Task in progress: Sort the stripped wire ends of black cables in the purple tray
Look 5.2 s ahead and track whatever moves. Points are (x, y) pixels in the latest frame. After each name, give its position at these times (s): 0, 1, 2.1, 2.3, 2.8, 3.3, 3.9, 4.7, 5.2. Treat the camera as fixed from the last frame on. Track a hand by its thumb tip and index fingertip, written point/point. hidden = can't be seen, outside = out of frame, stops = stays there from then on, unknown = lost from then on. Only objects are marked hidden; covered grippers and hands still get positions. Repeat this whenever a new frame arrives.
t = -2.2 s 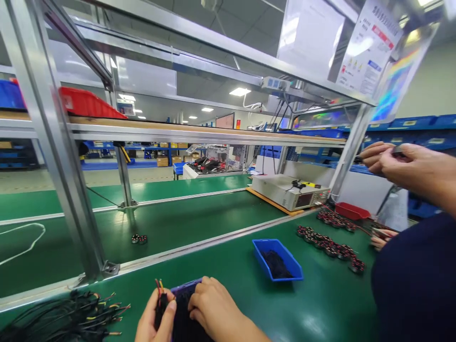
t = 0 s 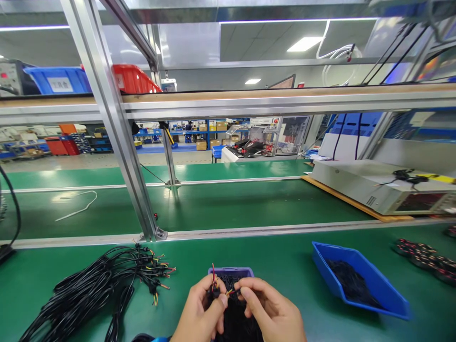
bunch of black cables with stripped red and yellow ends: (215, 293) (217, 297) (216, 296) (217, 296) (221, 296) (221, 297) (223, 295) (215, 301) (201, 281)
left hand: (232, 287)/(226, 297) (237, 290)/(226, 305) (236, 291)/(227, 303) (236, 290)/(228, 302) (236, 304)/(230, 300) (241, 307)/(232, 305) (229, 319)/(233, 304) (241, 306)/(230, 316) (225, 279)/(218, 292)
right hand: (241, 284)/(236, 285) (242, 284)/(236, 286) (242, 285)/(238, 289) (242, 284)/(237, 291) (241, 296)/(236, 303) (241, 313)/(238, 321) (236, 306)/(233, 306) (233, 296)/(233, 311) (230, 297)/(224, 292)

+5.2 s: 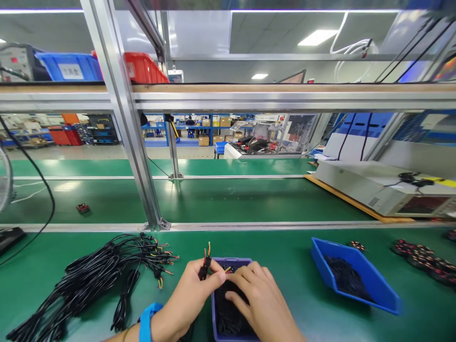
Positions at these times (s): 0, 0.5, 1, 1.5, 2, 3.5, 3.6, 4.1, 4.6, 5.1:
bunch of black cables with stripped red and yellow ends: (206, 267) (209, 272) (209, 273) (211, 274) (209, 275) (214, 282) (214, 283) (224, 279) (235, 312) (233, 304)
left hand: (229, 266)/(222, 278) (229, 274)/(225, 285) (231, 278)/(224, 288) (233, 277)/(225, 289) (232, 278)/(225, 288) (236, 290)/(229, 302) (235, 289)/(229, 300) (236, 290)/(224, 283) (239, 284)/(232, 294) (241, 287)/(232, 301)
right hand: (231, 284)/(226, 279) (240, 274)/(233, 284) (250, 276)/(243, 283) (244, 278)/(234, 277) (248, 278)/(240, 283) (248, 281)/(241, 290) (246, 285)/(236, 294) (238, 286)/(232, 295) outside (248, 335)/(247, 320)

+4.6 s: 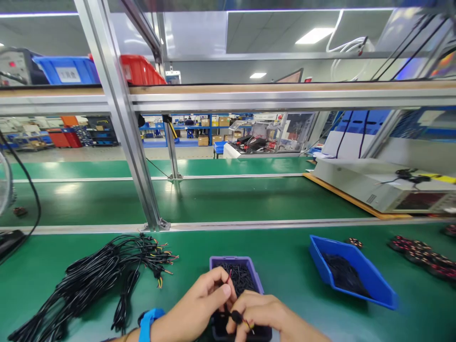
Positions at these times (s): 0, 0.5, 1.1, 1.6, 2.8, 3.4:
bunch of black cables with stripped red and yellow ends: (232, 310) (231, 302) (221, 286) (217, 276) (220, 279) (219, 286)
left hand: (236, 282)/(231, 292) (238, 285)/(231, 299) (236, 281)/(231, 291) (233, 275)/(228, 281) (232, 280)/(232, 286) (239, 288)/(235, 298)
right hand: outside (245, 331)/(245, 317) (243, 277)/(246, 292) (241, 280)/(236, 287) (247, 275)/(234, 277) (247, 271)/(243, 265)

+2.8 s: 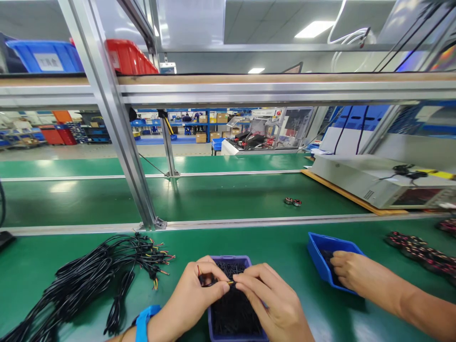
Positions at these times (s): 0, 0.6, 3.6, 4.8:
bunch of black cables with stripped red and yellow ends: (217, 281) (216, 289) hidden (217, 291)
left hand: (229, 281)/(229, 287) (237, 290)/(232, 300) unknown
right hand: (245, 277)/(232, 279) (245, 273)/(241, 266) unknown

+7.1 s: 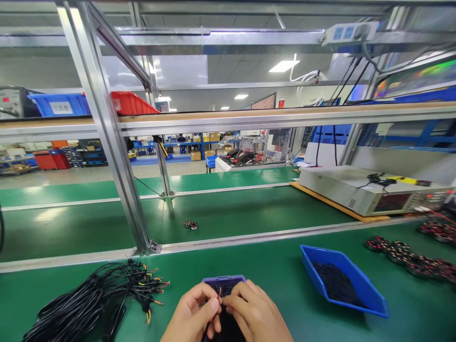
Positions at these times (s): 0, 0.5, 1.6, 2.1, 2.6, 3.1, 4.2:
bunch of black cables with stripped red and yellow ends: (217, 300) (219, 301) (216, 303) (215, 303) (215, 304) (215, 309) (221, 311)
left hand: (218, 297)/(215, 305) (228, 292)/(223, 302) (228, 296)/(225, 308) (227, 299)/(223, 310) (227, 300)/(225, 310) (231, 305)/(227, 315) (228, 309)/(220, 306)
right hand: (234, 299)/(222, 303) (239, 290)/(232, 297) (238, 297)/(229, 296) (242, 295)/(233, 296) (239, 294)/(226, 293) (238, 295)/(229, 283) (233, 305)/(227, 305)

